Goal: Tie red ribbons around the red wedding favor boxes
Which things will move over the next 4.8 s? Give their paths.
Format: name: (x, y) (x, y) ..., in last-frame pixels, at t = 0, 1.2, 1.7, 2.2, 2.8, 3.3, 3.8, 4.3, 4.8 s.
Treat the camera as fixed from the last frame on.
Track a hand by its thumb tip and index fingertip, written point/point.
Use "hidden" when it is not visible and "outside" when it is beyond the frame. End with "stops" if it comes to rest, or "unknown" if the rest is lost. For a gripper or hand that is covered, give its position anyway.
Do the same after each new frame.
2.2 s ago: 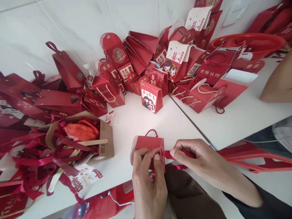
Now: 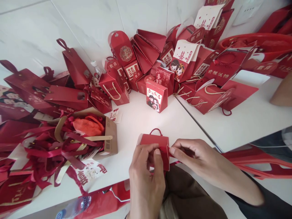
red favor box with cord handles: (154, 150) (151, 158) (150, 160) (150, 158) (155, 154) (154, 155) (157, 155) stops
red satin ribbon: (172, 153) (140, 148) (139, 150) (136, 150) (147, 149) (150, 151) (154, 152) (163, 152) (160, 149)
left hand: (157, 150)/(160, 147) (137, 151)/(134, 145) (136, 152)/(133, 145) (130, 147)/(133, 152) (111, 175)/(118, 172) (121, 155)/(128, 150) (135, 161)/(142, 155) (144, 164)/(149, 163) (145, 157)/(151, 164)
right hand: (170, 151)/(172, 162) (144, 143)/(144, 150) (143, 145)/(141, 150) (140, 143)/(140, 145) (174, 156)/(170, 148) (176, 153)/(178, 158) (172, 152)/(172, 150) (168, 156)/(171, 159) (170, 152)/(166, 150)

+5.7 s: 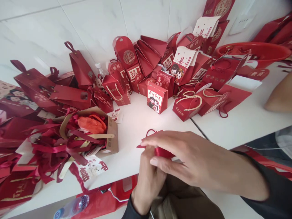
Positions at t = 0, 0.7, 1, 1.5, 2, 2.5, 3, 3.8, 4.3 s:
red favor box with cord handles: (159, 148) (158, 148) (158, 146) (159, 147) (159, 148) (159, 149) (159, 149) (160, 153) (161, 154)
red satin ribbon: (160, 151) (160, 159) (166, 157) (162, 151) (162, 149) (163, 148) (163, 148) (161, 155) (161, 156)
left hand: (166, 151)/(168, 150) (161, 153)/(168, 150) (152, 155)/(167, 147) (147, 162)/(164, 157) (148, 160)/(159, 153) (148, 159)/(160, 154) (150, 158)/(157, 152) (140, 164)/(142, 166) (123, 163)/(139, 152)
right hand: (157, 149)/(144, 140) (167, 138)/(158, 139) (160, 142)/(152, 145) (159, 145)/(161, 148) (164, 143)/(164, 146) (167, 143)/(171, 145) (172, 130)/(173, 132) (183, 133)/(186, 140) (184, 133)/(178, 134)

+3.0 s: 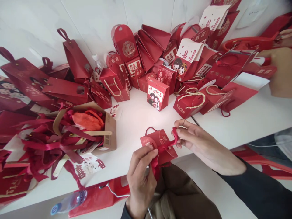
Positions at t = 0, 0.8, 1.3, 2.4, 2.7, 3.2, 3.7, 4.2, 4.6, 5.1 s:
red favor box with cord handles: (159, 148) (159, 152) (161, 153) (163, 154) (164, 158) stops
red satin ribbon: (163, 148) (161, 154) (160, 155) (164, 155) (164, 156) (162, 154) (161, 150) (162, 154) (159, 148) (162, 149)
left hand: (149, 158)/(157, 152) (138, 163)/(140, 165) (120, 162)/(138, 150) (129, 155)/(133, 163) (141, 148)/(150, 155) (152, 140)/(156, 153) (147, 145)/(144, 140) (150, 154)/(156, 148) (153, 153)/(153, 145) (156, 150)/(160, 149)
right hand: (174, 129)/(174, 131) (184, 132)/(187, 139) (186, 132)/(179, 132) (185, 131)/(184, 139) (186, 132)/(175, 134) (176, 138)/(170, 136) (178, 143)/(174, 143) (183, 147)/(180, 152) (165, 154)/(157, 152) (176, 139)/(170, 133)

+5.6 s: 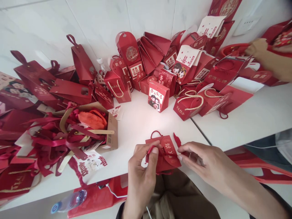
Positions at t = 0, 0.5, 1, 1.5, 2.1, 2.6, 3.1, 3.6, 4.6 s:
red satin ribbon: (162, 153) (160, 146) (158, 147) (163, 149) (163, 148) (163, 145) (164, 147) (165, 150) (170, 150)
left hand: (156, 147)/(160, 142) (156, 145)/(149, 129) (160, 148)/(158, 138) (163, 146)/(168, 148) (169, 148)/(171, 153) (167, 143)/(171, 161) (166, 141)/(174, 145) (165, 152)/(168, 144) (158, 156)/(166, 153)
right hand: (182, 153)/(179, 155) (163, 149)/(155, 146) (163, 144)/(160, 149) (169, 151)/(161, 147) (164, 144)/(161, 148) (169, 140)/(165, 142) (170, 148)/(171, 151) (171, 151)/(168, 145) (175, 145)/(173, 149)

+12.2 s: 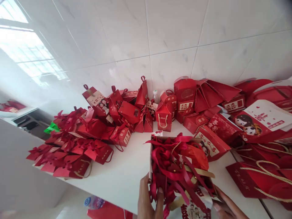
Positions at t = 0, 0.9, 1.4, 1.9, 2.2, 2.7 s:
cardboard box of ribbons: (179, 170) hidden hidden (143, 148) (143, 139) (146, 135)
small white card with red print: (158, 134) (158, 134) (161, 133) (183, 125) stops

